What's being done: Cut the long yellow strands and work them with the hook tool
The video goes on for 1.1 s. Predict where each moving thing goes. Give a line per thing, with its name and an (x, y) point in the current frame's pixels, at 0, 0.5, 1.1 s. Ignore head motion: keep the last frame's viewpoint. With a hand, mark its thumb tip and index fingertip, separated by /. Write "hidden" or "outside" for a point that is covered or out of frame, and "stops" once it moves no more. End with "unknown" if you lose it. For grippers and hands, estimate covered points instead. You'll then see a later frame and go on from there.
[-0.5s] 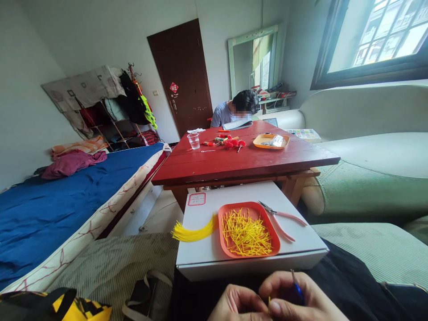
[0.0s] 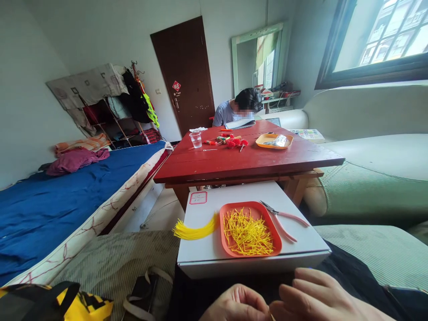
short yellow strand: (272, 316) (271, 313) (273, 297)
left hand: outside (277, 320)/outside (270, 300)/(268, 302)

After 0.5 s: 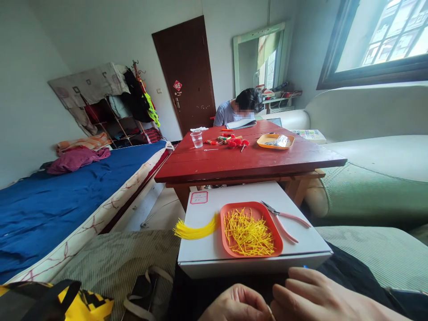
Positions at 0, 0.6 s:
short yellow strand: (272, 313) (274, 298)
left hand: (278, 320)/outside (270, 301)/(268, 302)
right hand: outside (300, 298)/(295, 310)

